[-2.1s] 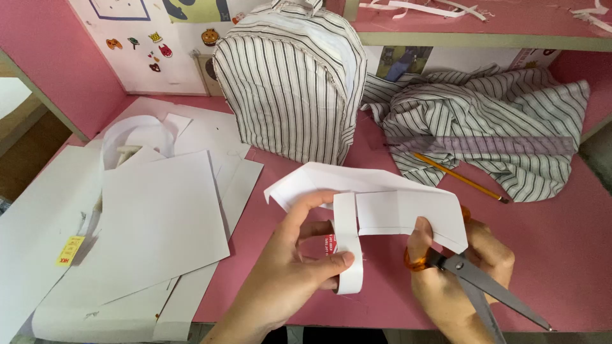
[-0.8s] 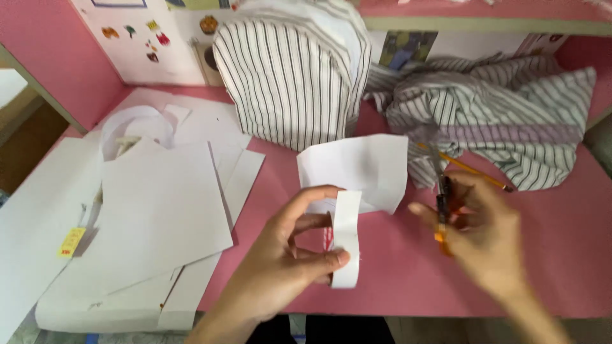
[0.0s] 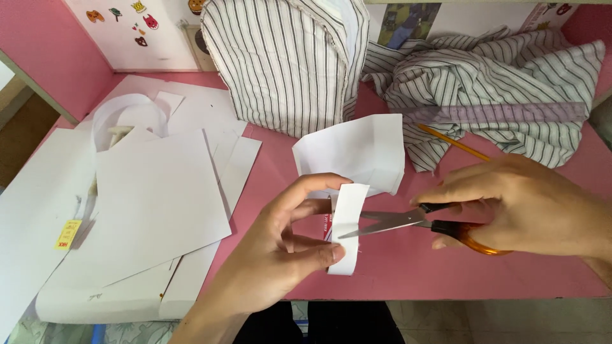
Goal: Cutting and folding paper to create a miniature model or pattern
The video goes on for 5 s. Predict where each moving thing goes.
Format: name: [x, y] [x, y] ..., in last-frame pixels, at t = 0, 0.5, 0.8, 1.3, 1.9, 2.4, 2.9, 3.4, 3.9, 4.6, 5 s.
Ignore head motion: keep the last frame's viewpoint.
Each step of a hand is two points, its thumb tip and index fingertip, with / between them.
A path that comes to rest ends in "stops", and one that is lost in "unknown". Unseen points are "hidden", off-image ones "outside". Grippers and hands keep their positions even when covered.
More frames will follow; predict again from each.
orange-handled scissors: [423, 220] [413, 218] [421, 205] [467, 179] [459, 227] [546, 197] [553, 144] [450, 152] [449, 161] [413, 154] [412, 152]
roll of white double-sided tape: [340, 239] [336, 234] [340, 234] [285, 182] [376, 239] [475, 190] [491, 163] [491, 149] stops
small rectangular piece of white tape: [351, 202] [345, 199] [345, 177] [251, 117] [349, 164] [347, 147] [345, 122] [389, 97] [382, 117] [388, 128] [388, 125]
left hand: [345, 252]/[351, 190] [338, 244]/[346, 186] [342, 243]/[333, 168] [291, 191]/[244, 111] [354, 222]/[346, 159] [351, 195]/[339, 136] [331, 119]/[334, 108] [382, 102]/[381, 85] [372, 124]/[374, 108] [383, 136]/[380, 118] [382, 131]/[379, 117]
right hand: [435, 246]/[414, 203] [441, 226]/[415, 210] [425, 258]/[408, 194] [436, 200]/[456, 172] [407, 242]/[419, 203] [500, 199]/[510, 180] [505, 155]/[526, 174] [417, 188]/[418, 168] [418, 196]/[433, 176] [382, 202]/[384, 193] [379, 202]/[384, 190]

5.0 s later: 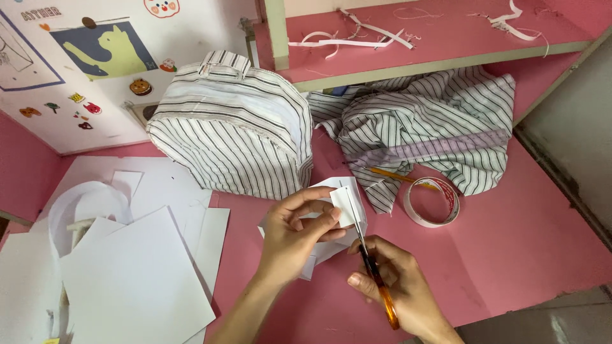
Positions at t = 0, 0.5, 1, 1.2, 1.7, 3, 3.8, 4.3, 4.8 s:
orange-handled scissors: [363, 248] [362, 247] [360, 247] [360, 247] [393, 233] [414, 225] [455, 233] stops
folded white paper model: [325, 245] [325, 245] [325, 245] [325, 245] [325, 245] [325, 245] [318, 220] [390, 216] [368, 232]
small rectangular piece of white tape: [342, 206] [341, 206] [338, 206] [338, 207] [330, 173] [307, 171] [278, 163] [250, 160] [312, 167]
narrow strip of white tape: hidden hidden hidden hidden hidden hidden [332, 180] [327, 198] [371, 226]
left hand: [338, 214]/[333, 197] [336, 215]/[333, 195] [336, 213]/[331, 197] [335, 215]/[331, 198] [332, 211]/[320, 166] [324, 208]/[304, 168] [340, 220]/[267, 164] [315, 239]/[229, 167] [353, 232]/[303, 161]
right hand: [347, 276]/[349, 258] [344, 273]/[349, 261] [340, 272]/[354, 268] [339, 274]/[358, 270] [375, 252]/[399, 235] [413, 247]/[420, 232] [365, 223]/[366, 217] [415, 208]/[414, 220] [389, 218]/[372, 217]

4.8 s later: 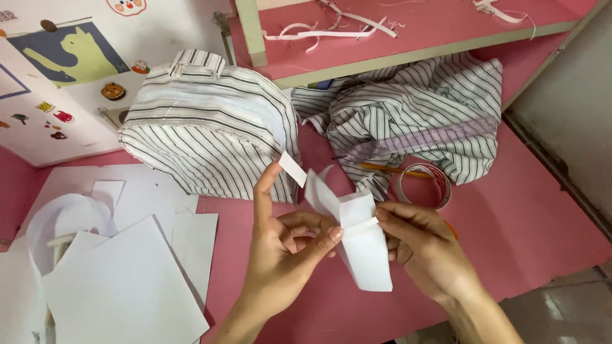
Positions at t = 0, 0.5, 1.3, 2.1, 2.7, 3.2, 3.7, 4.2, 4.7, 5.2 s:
folded white paper model: [356, 234] [353, 241] [332, 292] [324, 226] [318, 137] [323, 150] [310, 138] [290, 158] stops
small rectangular piece of white tape: [293, 169] [299, 173] [277, 175] [246, 168] [199, 24] [261, 64] [196, 43] [185, 42] [204, 55] [213, 63]
narrow strip of white tape: [360, 226] [360, 231] [345, 192] [303, 151] [322, 91] [334, 121] [316, 85] [304, 123] stops
left hand: [339, 236]/[284, 163] [342, 238]/[293, 167] [339, 241]/[264, 178] [318, 216]/[237, 175] [306, 154]/[190, 33] [313, 135]/[255, 57] [283, 123]/[189, 48] [277, 134]/[177, 44] [281, 135]/[203, 52] [279, 136]/[212, 63]
right hand: [378, 216]/[360, 215] [377, 219]/[362, 217] [374, 216]/[353, 221] [344, 226]/[343, 235] [329, 116]/[320, 131] [332, 117]/[334, 145] [314, 94]/[322, 129] [315, 115]/[316, 122] [314, 114]/[323, 129] [313, 111]/[316, 128]

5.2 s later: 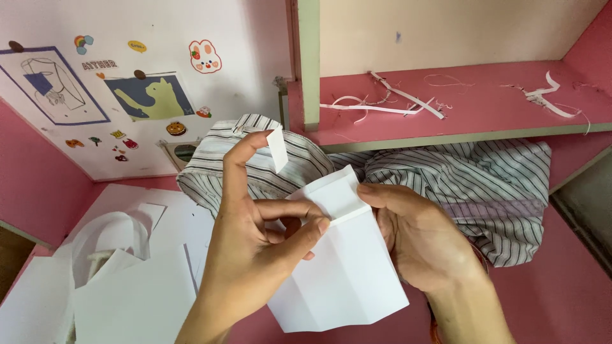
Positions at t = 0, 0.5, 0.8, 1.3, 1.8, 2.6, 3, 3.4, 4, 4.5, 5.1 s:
folded white paper model: [339, 258] [340, 259] [337, 255] [335, 255] [334, 254] [335, 244] [334, 241] [325, 241] [311, 239] [315, 240] [326, 271]
small rectangular piece of white tape: [277, 148] [279, 155] [278, 162] [277, 175] [273, 178] [270, 182] [255, 180] [228, 129] [250, 129] [236, 126] [287, 163]
narrow strip of white tape: [350, 215] [350, 215] [348, 214] [345, 215] [339, 213] [331, 214] [332, 211] [329, 210] [316, 219] [315, 216] hidden
left hand: [326, 221]/[276, 145] [320, 221]/[278, 149] [322, 218]/[277, 156] [317, 224]/[280, 172] [317, 221]/[277, 175] [318, 210]/[273, 180] [308, 205]/[256, 176] [338, 215]/[224, 129] [299, 215]/[242, 119] [310, 211]/[226, 127] [329, 237]/[285, 152]
right hand: [358, 192]/[359, 210] [358, 193]/[348, 203] [358, 192]/[349, 205] [355, 193]/[346, 200] [355, 204]/[346, 216] [339, 206]/[319, 208] [343, 205]/[321, 197] [341, 211]/[317, 197] [337, 219]/[332, 225] [343, 210]/[343, 208] [340, 241]/[335, 247]

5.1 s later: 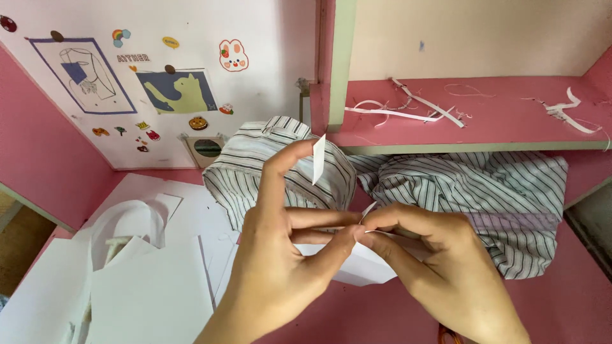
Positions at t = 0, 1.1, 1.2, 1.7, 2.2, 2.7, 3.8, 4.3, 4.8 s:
folded white paper model: [356, 260] [362, 260] [361, 260] [339, 288] [330, 272] [337, 272] [345, 249] [368, 258] [366, 260]
small rectangular piece of white tape: [318, 159] [335, 154] [335, 156] [343, 171] [332, 167] [313, 177] [314, 168] [332, 149] [328, 160]
narrow strip of white tape: hidden hidden hidden [355, 275] [349, 263] [344, 253] [345, 238] hidden hidden
left hand: [356, 230]/[316, 148] [362, 232]/[330, 139] [362, 229]/[335, 141] [358, 258]/[344, 163] [362, 250]/[335, 159] [356, 233]/[318, 173] [355, 222]/[316, 168] [358, 230]/[330, 148] [360, 237]/[329, 153]
right hand: [362, 237]/[357, 243] [367, 238]/[360, 239] [365, 239]/[359, 244] [369, 263]/[364, 259] [362, 243]/[359, 246] [359, 234]/[348, 234] [360, 229]/[352, 229] [375, 230]/[365, 232] [375, 236]/[365, 244]

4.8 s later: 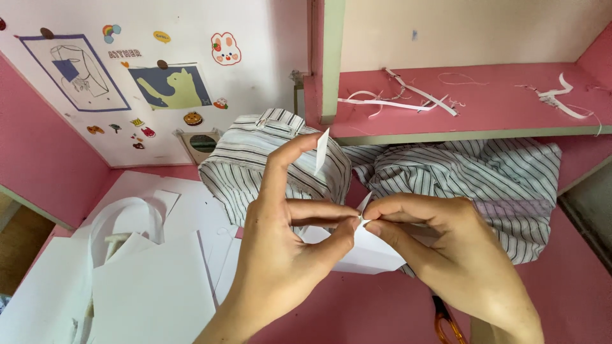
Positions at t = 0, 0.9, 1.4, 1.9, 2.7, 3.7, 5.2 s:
folded white paper model: [361, 247] [366, 243] [422, 224] [443, 214] [419, 240] [443, 263] [436, 260]
small rectangular piece of white tape: [321, 150] [285, 167] [334, 144] [383, 122] [351, 127] [396, 156] [397, 176]
left hand: [354, 225]/[323, 143] [340, 214]/[291, 165] [366, 101]/[397, 19] [412, 223]/[376, 117] [400, 225]/[341, 117] [417, 257]/[386, 144] [415, 249]/[395, 169]
right hand: [370, 225]/[361, 233] [387, 215]/[380, 218] [467, 191]/[453, 188] [485, 177]/[477, 166] [456, 199]/[427, 200] [479, 245]/[436, 226] [471, 286]/[429, 230]

